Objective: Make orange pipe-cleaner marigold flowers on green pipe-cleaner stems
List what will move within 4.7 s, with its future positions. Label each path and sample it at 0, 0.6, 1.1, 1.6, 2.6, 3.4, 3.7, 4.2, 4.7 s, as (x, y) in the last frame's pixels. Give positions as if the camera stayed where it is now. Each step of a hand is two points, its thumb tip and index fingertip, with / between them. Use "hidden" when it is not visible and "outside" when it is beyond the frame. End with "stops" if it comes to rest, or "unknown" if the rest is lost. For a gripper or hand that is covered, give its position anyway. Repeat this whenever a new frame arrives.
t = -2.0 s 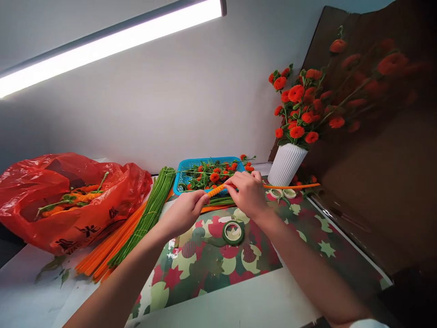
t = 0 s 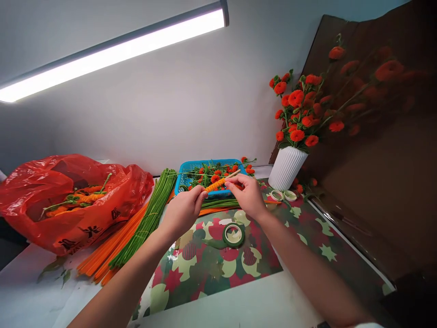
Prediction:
orange pipe cleaner: (216, 185) (224, 207) (221, 212) (219, 191) (219, 193) (213, 190) (218, 189) (214, 196) (217, 196)
thin wooden stick: (227, 179) (239, 204) (231, 211) (228, 187) (230, 186) (222, 182) (229, 181) (226, 186) (229, 189)
left hand: (206, 192)/(204, 201) (212, 209)/(205, 221) (212, 214)/(201, 227) (209, 198)/(205, 209) (210, 200)/(202, 214) (210, 188)/(209, 196) (212, 188)/(213, 198) (213, 188)/(208, 202) (212, 188)/(209, 202)
right hand: (226, 182)/(224, 184) (235, 209)/(238, 210) (232, 208)/(233, 211) (227, 192)/(229, 189) (229, 188)/(226, 186) (220, 188)/(217, 184) (227, 179)/(229, 183) (217, 191)/(219, 188) (222, 192)/(222, 192)

